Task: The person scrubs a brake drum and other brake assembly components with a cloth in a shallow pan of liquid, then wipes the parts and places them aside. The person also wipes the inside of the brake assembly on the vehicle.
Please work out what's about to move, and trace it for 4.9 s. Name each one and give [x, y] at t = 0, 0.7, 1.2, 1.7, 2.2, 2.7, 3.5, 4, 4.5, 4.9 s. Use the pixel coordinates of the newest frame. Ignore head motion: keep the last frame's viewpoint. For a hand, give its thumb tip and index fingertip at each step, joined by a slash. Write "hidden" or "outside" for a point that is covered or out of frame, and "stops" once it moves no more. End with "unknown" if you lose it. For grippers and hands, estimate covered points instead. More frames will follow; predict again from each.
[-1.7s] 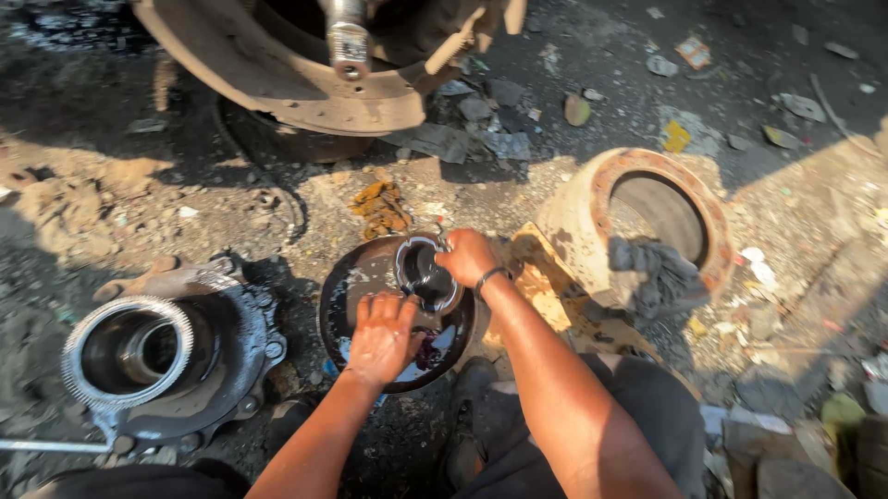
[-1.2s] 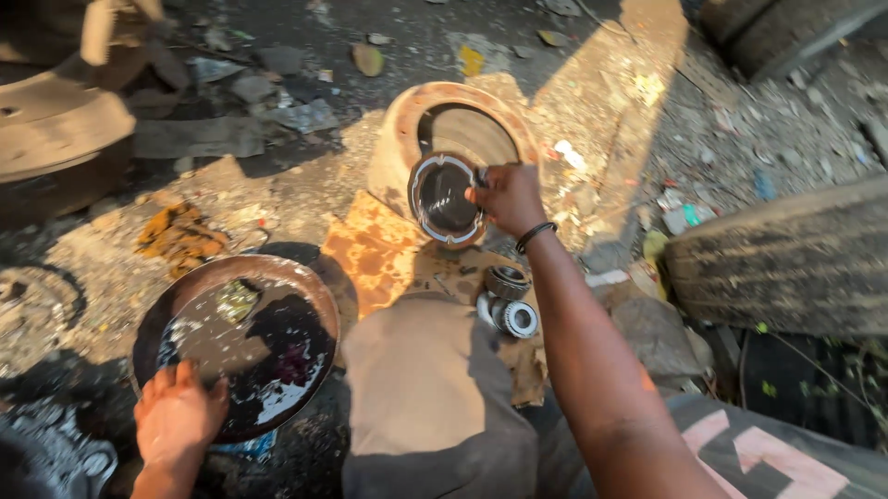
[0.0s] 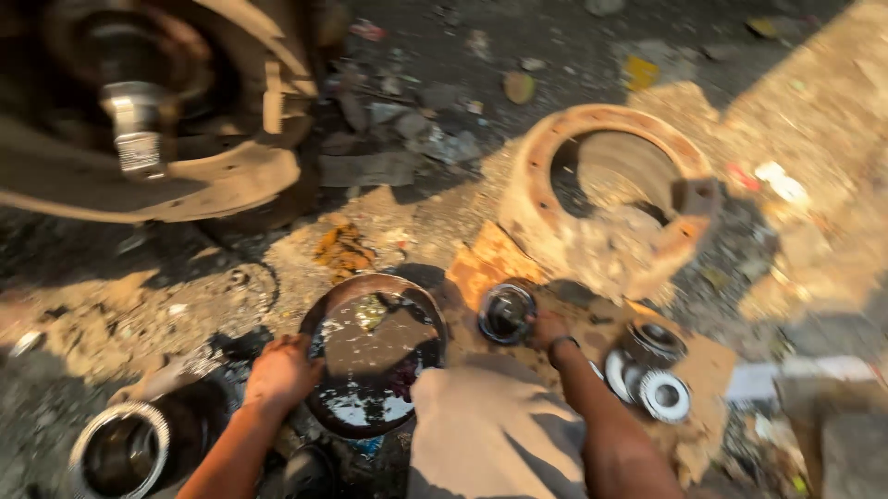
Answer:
round metal hub cap: [506, 313] [465, 335] stops
shallow round metal pan: [372, 355] [352, 345] [352, 362] [352, 362] [352, 362] [352, 362] [363, 351] [351, 345] [354, 334] [349, 341]
left hand: [321, 362]/[306, 345] [310, 373]/[306, 357] [323, 333]/[327, 338] [312, 321]/[329, 324] [299, 333]/[301, 340] [257, 299]/[257, 288] [315, 363]/[311, 361] [321, 370]/[314, 370] [326, 381]/[328, 370] [320, 384]/[326, 371]
right hand: [527, 340]/[525, 322] [436, 211]/[446, 188] [269, 381]/[243, 339] [315, 344]/[274, 330] [326, 323]/[312, 317] [263, 281]/[271, 276] [343, 312]/[343, 281] [338, 301]/[337, 279] [369, 293]/[371, 268] [381, 302]/[380, 281]

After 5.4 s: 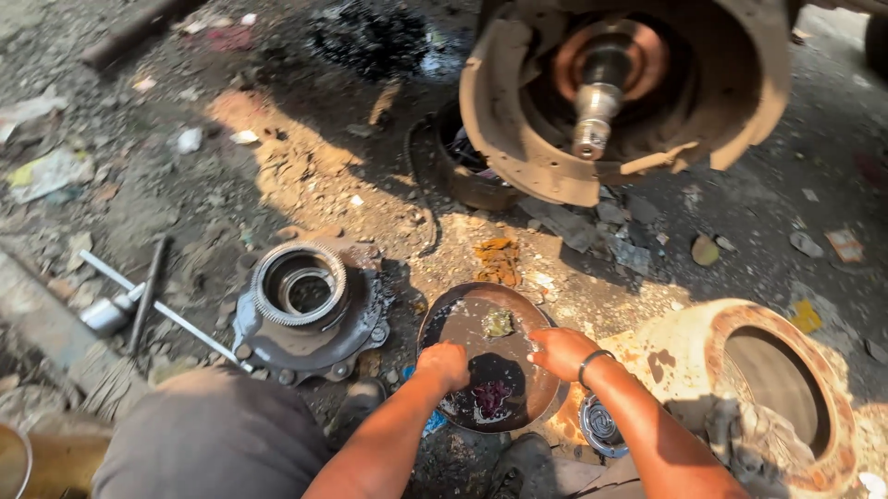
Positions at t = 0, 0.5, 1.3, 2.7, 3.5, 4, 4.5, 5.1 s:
shallow round metal pan: [488, 356] [493, 359] [518, 361] [507, 353] [486, 359] stops
left hand: [465, 374]/[456, 362] [459, 376]/[450, 367] [559, 307]/[552, 320] [472, 361]/[458, 352] [471, 373]/[459, 359] [466, 366]/[461, 358] stops
right hand: [529, 357]/[530, 334] [532, 358]/[531, 338] [562, 321]/[554, 324] [571, 329]/[574, 309] [551, 348]/[554, 328] [543, 358]/[544, 336] stops

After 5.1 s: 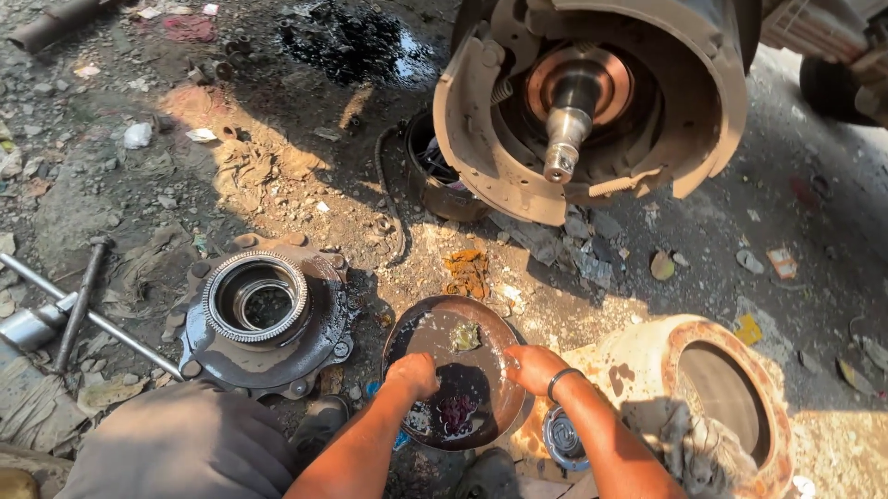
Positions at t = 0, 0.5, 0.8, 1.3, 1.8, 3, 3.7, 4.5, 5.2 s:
grey wiping rag: [701, 446] [701, 446] [701, 446] [701, 446] [701, 446] [701, 446] [701, 446] [700, 423] [534, 290]
left hand: [433, 380]/[425, 371] [456, 101]/[445, 98] outside [517, 18]/[513, 16] [510, 31]/[514, 7] [501, 30]/[505, 10] [459, 249]/[444, 234] [533, 288]/[525, 283] [551, 295]/[555, 284]
right hand: [507, 374]/[508, 353] [502, 208]/[504, 180] [513, 83]/[547, 57] [518, 69]/[530, 85] [517, 75]/[530, 96] [509, 81]/[527, 101] [465, 344]/[471, 338] [705, 434]/[711, 425] [550, 296]/[538, 284]

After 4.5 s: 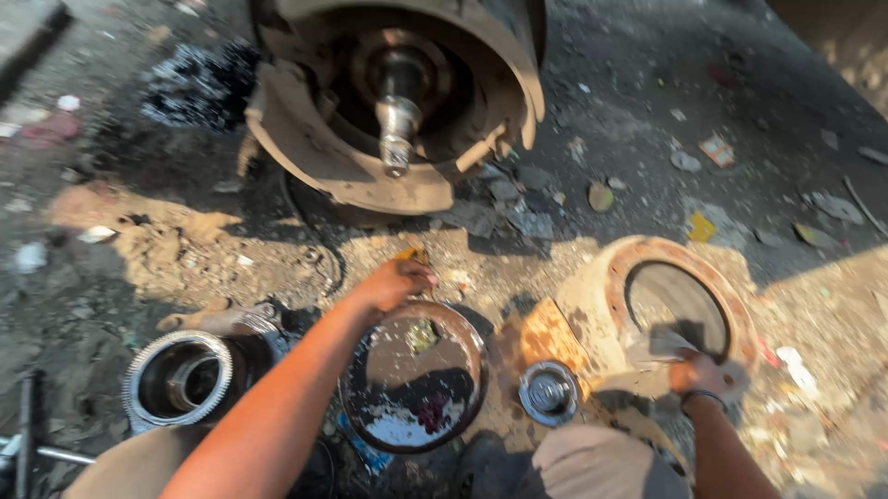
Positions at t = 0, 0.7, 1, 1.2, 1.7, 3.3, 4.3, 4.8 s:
grey wiping rag: [662, 347] [411, 296] [379, 277] [415, 308] [447, 318] [469, 309] [596, 336] [643, 346]
left hand: [435, 284]/[432, 279] [432, 293]/[440, 278] [383, 264]/[391, 259] [434, 302]/[435, 286] [493, 361]/[454, 347] [458, 367]/[458, 344] [422, 372]/[419, 362] [395, 354]/[389, 345]
right hand: [669, 356]/[675, 343] [443, 290]/[431, 281] [426, 311]/[424, 286] [441, 296]/[425, 301] [471, 294]/[455, 297] [475, 277]/[471, 286] unknown

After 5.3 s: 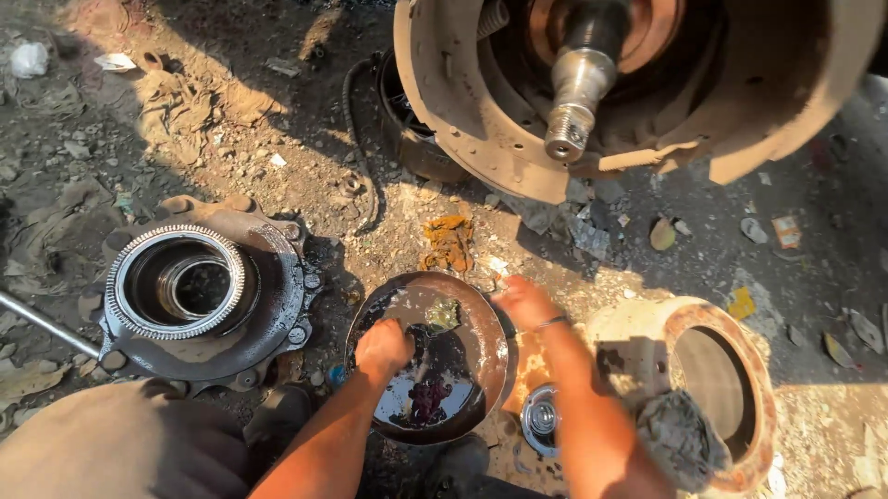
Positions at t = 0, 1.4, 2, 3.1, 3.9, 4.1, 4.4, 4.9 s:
small greenish scrubbing cloth: [443, 315] [433, 336] [434, 330] [403, 350] [419, 353] [431, 336] [418, 344] [432, 334]
left hand: [406, 335]/[397, 330] [396, 347]/[388, 349] [397, 348]/[387, 349] [388, 348]/[382, 357] stops
right hand: [495, 300]/[505, 283] [432, 358]/[424, 340] [427, 341]/[444, 319] [398, 381]/[387, 365] [421, 379]/[413, 364] [424, 340]/[431, 336] [418, 377]/[412, 357] [421, 339]/[435, 336]

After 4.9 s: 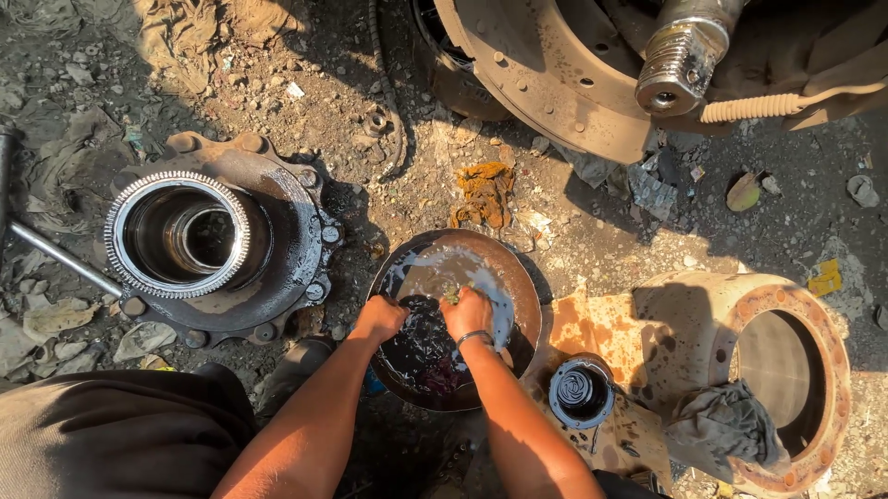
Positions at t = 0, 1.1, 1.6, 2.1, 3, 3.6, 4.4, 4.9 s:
small greenish scrubbing cloth: [455, 297] [443, 318] [434, 305] [453, 298] [446, 312] [451, 301] [456, 282] [427, 321]
right hand: [442, 302]/[458, 299] [439, 332]/[436, 321] [429, 332]/[422, 309] [437, 309]/[448, 298] [425, 349]/[438, 316] [438, 304]/[448, 302] [448, 301]/[451, 278] [425, 341]/[420, 334]

